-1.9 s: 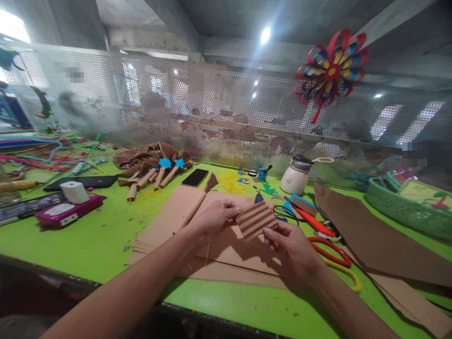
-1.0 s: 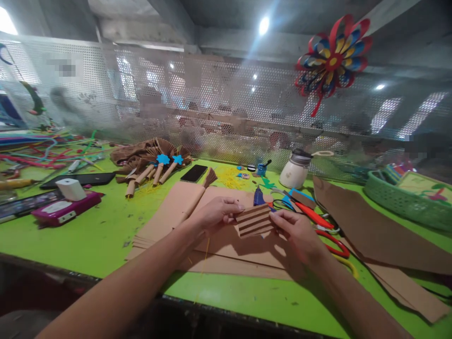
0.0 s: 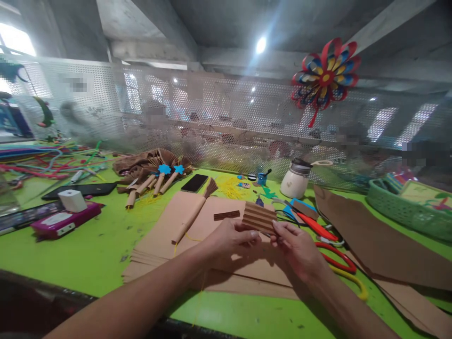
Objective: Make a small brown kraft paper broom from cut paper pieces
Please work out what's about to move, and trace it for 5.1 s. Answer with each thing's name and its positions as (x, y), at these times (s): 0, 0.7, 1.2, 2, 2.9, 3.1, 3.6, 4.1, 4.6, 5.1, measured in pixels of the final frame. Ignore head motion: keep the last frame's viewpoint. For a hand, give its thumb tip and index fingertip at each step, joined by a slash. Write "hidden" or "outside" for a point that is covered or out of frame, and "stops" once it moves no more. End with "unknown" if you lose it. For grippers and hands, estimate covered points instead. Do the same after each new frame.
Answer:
pleated brown kraft paper piece: (259, 218) (263, 216) (262, 218) (251, 212) (239, 195) stops
large scissors with red and yellow handles: (322, 262) (322, 262) (322, 262) (310, 254) (271, 239) (261, 233) (260, 232) (259, 233) (262, 235) (263, 237)
left hand: (260, 237)/(261, 242) (246, 214)/(240, 218) (266, 227)/(274, 228) (244, 210)/(250, 216) (234, 195)/(243, 202) stops
right hand: (275, 224)/(273, 228) (274, 227)/(278, 238) (258, 249)/(253, 250) (325, 266)/(308, 244) (265, 238)/(263, 227) (257, 233)/(255, 225) (256, 234)/(255, 224) (257, 236)/(255, 227) (259, 236)/(257, 230) (259, 237)/(257, 233)

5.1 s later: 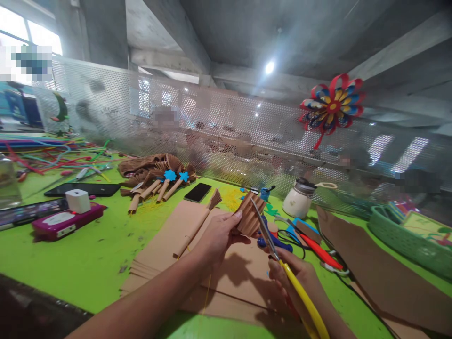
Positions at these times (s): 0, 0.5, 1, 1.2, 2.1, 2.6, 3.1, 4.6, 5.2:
pleated brown kraft paper piece: (249, 214) (250, 215) (260, 226) (260, 225) (263, 230) (263, 231) (261, 233) (247, 217) (243, 220)
large scissors with red and yellow handles: (280, 262) (281, 263) (284, 262) (284, 261) (284, 261) (284, 261) (284, 261) (306, 272) (348, 315)
left hand: (246, 213)/(254, 221) (244, 213)/(255, 223) (252, 223)/(266, 237) (252, 223)/(266, 237) (254, 224)/(268, 240) (255, 225)/(268, 240) (256, 225)/(269, 242) (245, 221)/(248, 222) (240, 221)/(245, 220)
right hand: (268, 260)/(264, 253) (269, 260)/(264, 255) (271, 257)/(265, 248) (272, 256)/(265, 250) (271, 257)/(266, 248) (272, 256)/(267, 254) (271, 256)/(266, 254) (301, 279)/(294, 257) (272, 258)/(269, 258)

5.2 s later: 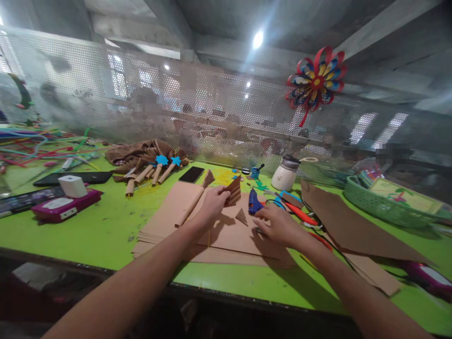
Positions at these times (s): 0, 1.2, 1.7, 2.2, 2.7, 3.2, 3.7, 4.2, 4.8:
pleated brown kraft paper piece: (233, 192) (249, 219) (260, 213) (289, 217) (301, 221) (299, 226) stops
pleated brown kraft paper piece: (213, 204) (213, 204) (213, 204) (228, 205) (234, 196) (260, 204) (265, 213) (257, 220) (253, 217)
left hand: (230, 194)/(235, 193) (249, 217)/(247, 218) (225, 188)/(226, 195) (225, 207)/(224, 209) (227, 202)/(227, 205) (251, 210)/(250, 211) (262, 221)/(261, 222) (255, 216)/(255, 217) (249, 208)/(245, 211)
right hand: (259, 220)/(257, 221) (263, 214)/(262, 205) (271, 211)/(271, 213) (295, 203)/(299, 210) (308, 201)/(308, 205) (262, 215)/(260, 223) (262, 218)/(261, 229) (260, 222)/(262, 231) (257, 231)/(259, 233)

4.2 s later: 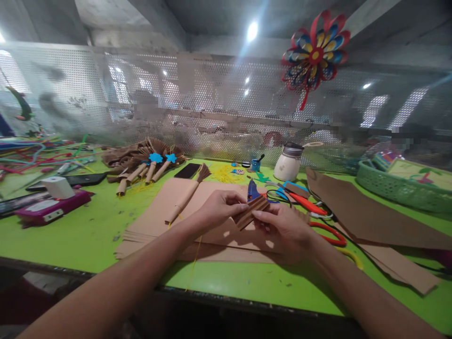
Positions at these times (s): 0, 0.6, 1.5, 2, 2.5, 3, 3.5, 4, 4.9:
left hand: (249, 208)/(249, 209) (242, 200)/(239, 204) (242, 197)/(236, 201) (249, 202)/(243, 209) (249, 201)/(247, 211) (246, 203)/(247, 205) (247, 197)/(252, 203) (253, 215)/(256, 211) (248, 201)/(254, 204)
right hand: (253, 214)/(257, 223) (251, 224)/(253, 226) (251, 226)/(252, 227) (256, 211)/(251, 213) (259, 206)/(256, 209) (263, 201)/(261, 205) (263, 198)/(265, 208) (263, 200)/(266, 211) (257, 209)/(254, 208)

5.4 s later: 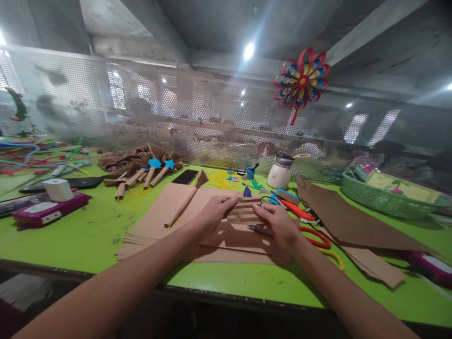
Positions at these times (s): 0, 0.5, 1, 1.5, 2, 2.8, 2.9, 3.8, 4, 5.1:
pleated brown kraft paper piece: (292, 219) (292, 219) (292, 219) (292, 219) (292, 219) (292, 219) (292, 219) (292, 219) (289, 217) (271, 197)
pleated brown kraft paper piece: (244, 211) (247, 218) (251, 219) (250, 223) (248, 222) (247, 220) (248, 218) (244, 207) (244, 208) (240, 202)
left hand: (243, 199)/(248, 207) (243, 203)/(238, 215) (247, 210)/(238, 220) (248, 215)/(240, 227) (246, 214)/(240, 224) (244, 206)/(235, 218) (245, 207)/(241, 216) (242, 205)/(231, 214) (244, 207)/(234, 216) (238, 201)/(228, 212)
right hand: (256, 207)/(254, 214) (259, 205)/(260, 213) (261, 203)/(263, 211) (258, 206)/(259, 213) (258, 209)/(256, 213) (258, 209)/(257, 214) (259, 208)/(258, 211) (297, 205)/(302, 208) (296, 218)/(300, 220) (282, 204)/(284, 201)

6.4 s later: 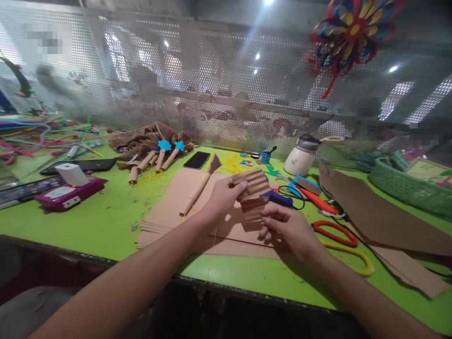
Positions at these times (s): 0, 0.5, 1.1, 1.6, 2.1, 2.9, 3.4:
pleated brown kraft paper piece: (253, 209) (256, 220) (256, 220) (256, 220) (256, 220) (256, 220) hidden
pleated brown kraft paper piece: (251, 185) (259, 196) (265, 203) (265, 204) (268, 202) (270, 198) (269, 194)
left hand: (249, 184)/(250, 186) (257, 192)/(253, 200) (266, 201)/(264, 209) (264, 202)/(267, 210) (266, 200)/(269, 208) (259, 190)/(260, 202) (281, 211)/(283, 205)
right hand: (262, 218)/(264, 217) (274, 212)/(275, 218) (282, 202)/(277, 213) (280, 205)/(280, 216) (282, 204)/(280, 213) (286, 204)/(283, 209) (273, 219)/(267, 210)

